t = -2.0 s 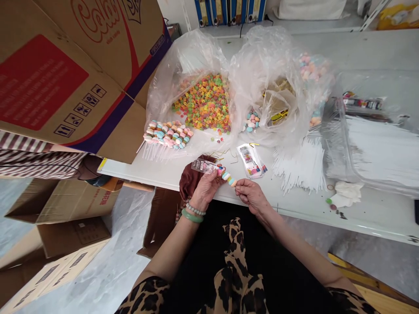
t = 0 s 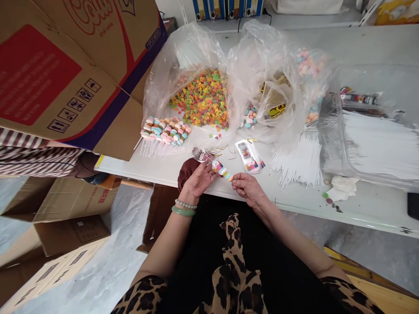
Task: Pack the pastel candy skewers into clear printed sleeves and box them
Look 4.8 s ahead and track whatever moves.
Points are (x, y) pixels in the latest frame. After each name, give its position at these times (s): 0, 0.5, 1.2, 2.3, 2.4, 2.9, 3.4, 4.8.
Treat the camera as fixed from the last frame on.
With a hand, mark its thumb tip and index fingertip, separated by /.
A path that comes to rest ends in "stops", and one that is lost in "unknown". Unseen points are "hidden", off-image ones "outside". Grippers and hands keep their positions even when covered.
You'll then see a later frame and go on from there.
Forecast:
clear printed sleeve: (205, 158) (201, 164) stops
left hand: (207, 162)/(213, 159) (211, 162)/(212, 163) (214, 165)/(214, 166) (218, 169)/(220, 171) (215, 168)/(218, 171) (213, 166)/(210, 165) (214, 166)/(212, 168) (216, 166)/(213, 167)

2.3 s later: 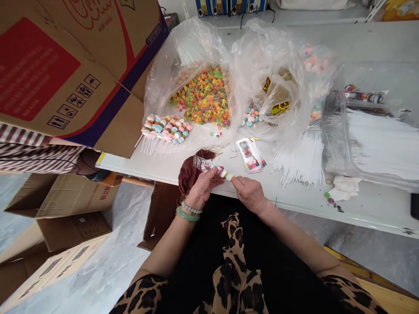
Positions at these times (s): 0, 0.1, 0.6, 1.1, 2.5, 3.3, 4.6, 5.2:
left hand: (218, 167)/(220, 169) (215, 166)/(218, 169) (213, 164)/(211, 163) (214, 164)/(212, 167) (216, 164)/(213, 165) (212, 162)/(213, 164) (214, 164)/(221, 167) (218, 171)/(217, 180)
right hand: (237, 182)/(232, 183) (237, 183)/(232, 183) (234, 183)/(231, 181) (235, 183)/(232, 182) (237, 181)/(231, 181) (231, 188)/(226, 186) stops

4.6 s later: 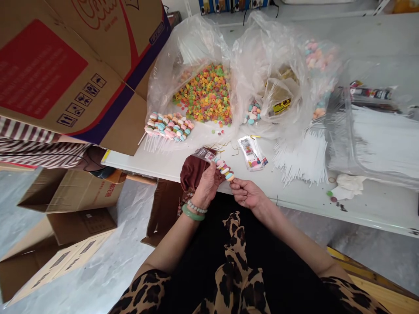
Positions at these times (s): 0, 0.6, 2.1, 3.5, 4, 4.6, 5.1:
clear printed sleeve: (208, 156) (208, 158) (206, 160) (213, 155) (214, 157) (207, 160) (219, 158)
left hand: (216, 161)/(223, 165) (220, 168)/(219, 177) (217, 165)/(220, 162) (221, 165)/(223, 164) (226, 169)/(225, 163) (222, 163)/(218, 163) (223, 163)/(225, 164)
right hand: (231, 182)/(234, 182) (233, 183)/(234, 181) (229, 185)/(227, 180) (230, 180)/(231, 177) (233, 179)/(232, 180) (230, 181)/(231, 180) (233, 172)/(235, 177)

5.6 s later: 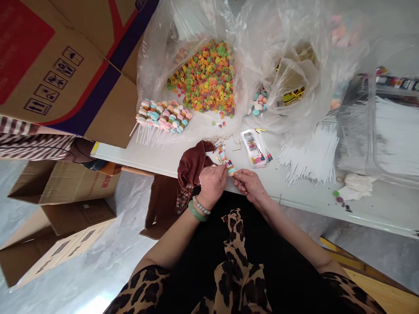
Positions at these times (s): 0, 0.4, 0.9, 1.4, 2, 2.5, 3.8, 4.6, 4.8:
clear printed sleeve: (221, 154) (220, 154) (209, 159) (211, 154) (208, 152) (212, 151) (213, 155) (218, 154) (218, 152)
left hand: (226, 169)/(225, 170) (224, 168)/(226, 169) (229, 177)/(229, 182) (229, 175)/(227, 181) (224, 166)/(228, 164) (224, 164)/(232, 162) (226, 172)/(226, 174) stops

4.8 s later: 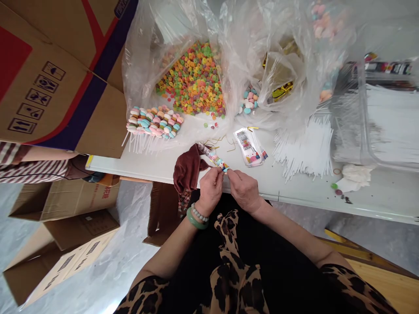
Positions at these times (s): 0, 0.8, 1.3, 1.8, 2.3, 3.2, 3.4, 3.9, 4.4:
clear printed sleeve: (211, 155) (204, 157) (211, 155) (213, 157) (207, 156) (207, 154) (206, 156) (217, 156) (222, 154)
left hand: (222, 173)/(223, 174) (224, 173)/(224, 177) (221, 173)/(223, 167) (221, 174)/(224, 169) (221, 171)/(220, 177) (215, 161)/(222, 159) (217, 163)/(220, 163) (221, 167)/(228, 167) (223, 171)/(225, 169)
right hand: (230, 177)/(226, 174) (232, 177)/(229, 182) (234, 176)/(229, 177) (234, 175)/(229, 176) (233, 177)/(230, 180) (226, 177)/(226, 179) (226, 178)/(229, 181) (229, 171)/(231, 176) (230, 172)/(230, 176)

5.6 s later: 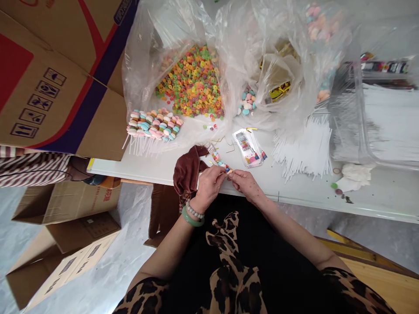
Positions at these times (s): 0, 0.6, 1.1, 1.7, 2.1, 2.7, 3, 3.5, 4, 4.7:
pastel candy skewer: (222, 164) (220, 167) (221, 169) (217, 170) (218, 176) (214, 179) (210, 175) (204, 180) (198, 177) (216, 160)
clear printed sleeve: (216, 157) (214, 161) (214, 162) (206, 162) (207, 166) (205, 172) (203, 169) (195, 176) (193, 171) (213, 153)
left hand: (225, 174)/(227, 174) (224, 174)/(223, 179) (222, 177)/(220, 180) (217, 171)/(218, 167) (226, 181)/(228, 177) (229, 190)/(226, 182) (222, 186)/(224, 178) (191, 170)/(191, 169) (185, 157)/(195, 156) (221, 176)/(220, 172)
right hand: (229, 173)/(229, 181) (227, 176)/(231, 184) (227, 176)/(230, 183) (225, 180)/(228, 187) (227, 184)/(230, 191) (226, 184)/(232, 195) (224, 189)/(222, 191) (223, 190)/(216, 188) (215, 196)/(215, 197) (225, 181)/(225, 185)

